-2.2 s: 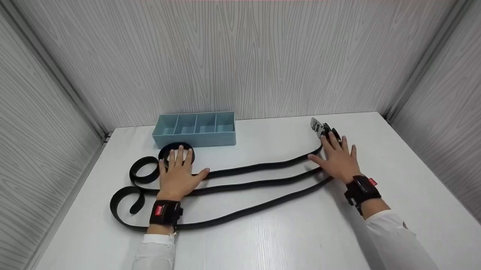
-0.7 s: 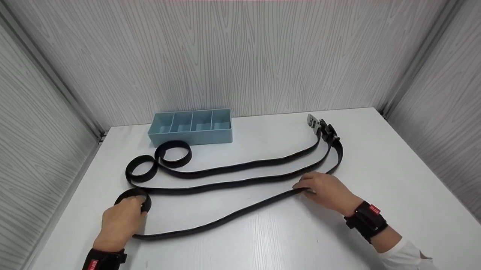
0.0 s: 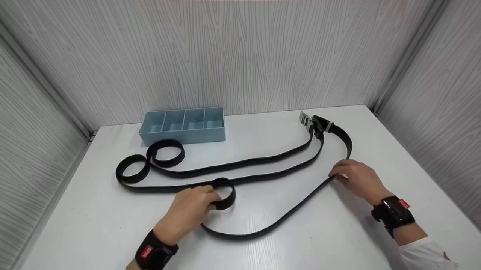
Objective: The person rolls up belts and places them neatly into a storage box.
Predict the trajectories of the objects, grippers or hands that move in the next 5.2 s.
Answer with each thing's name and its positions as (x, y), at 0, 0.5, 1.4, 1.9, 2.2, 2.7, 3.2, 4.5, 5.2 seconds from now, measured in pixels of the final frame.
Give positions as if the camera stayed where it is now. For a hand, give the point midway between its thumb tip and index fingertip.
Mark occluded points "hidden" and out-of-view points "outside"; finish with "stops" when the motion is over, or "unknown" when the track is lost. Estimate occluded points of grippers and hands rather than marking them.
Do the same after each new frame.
black leather belt: (259, 233) (272, 233) (272, 234) (272, 233) (272, 233) (275, 232) (277, 233) (289, 259) (290, 258)
left hand: (215, 202) (246, 203) (250, 196) (251, 197) (252, 199) (250, 197) (249, 193) (242, 189) (243, 186)
right hand: (329, 174) (274, 191) (260, 186) (261, 189) (260, 192) (262, 193) (261, 193) (258, 190) (252, 187)

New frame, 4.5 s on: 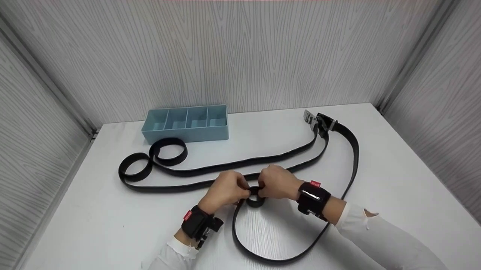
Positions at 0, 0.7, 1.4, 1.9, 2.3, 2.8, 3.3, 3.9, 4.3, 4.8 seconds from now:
black leather belt: (292, 259) (293, 258) (293, 256) (291, 253) (290, 253) (287, 246) (284, 246) (282, 242) (279, 240) (279, 237)

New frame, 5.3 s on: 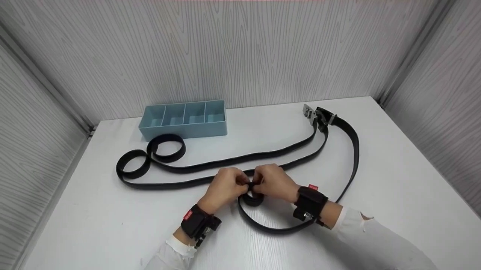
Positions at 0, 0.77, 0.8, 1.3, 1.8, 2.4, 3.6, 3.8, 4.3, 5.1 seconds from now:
black leather belt: (275, 231) (272, 227) (272, 227) (271, 225) (270, 224) (268, 223) (265, 224) (264, 223) (262, 223) (259, 221)

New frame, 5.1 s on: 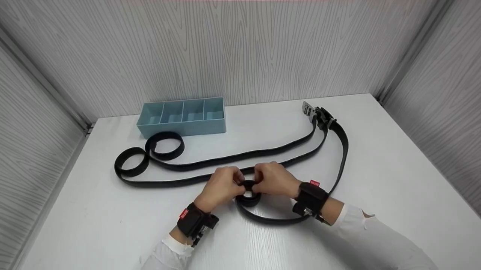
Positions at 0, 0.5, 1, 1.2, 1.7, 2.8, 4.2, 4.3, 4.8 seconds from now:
black leather belt: (259, 219) (257, 220) (256, 217) (256, 217) (254, 216) (253, 213) (253, 205) stops

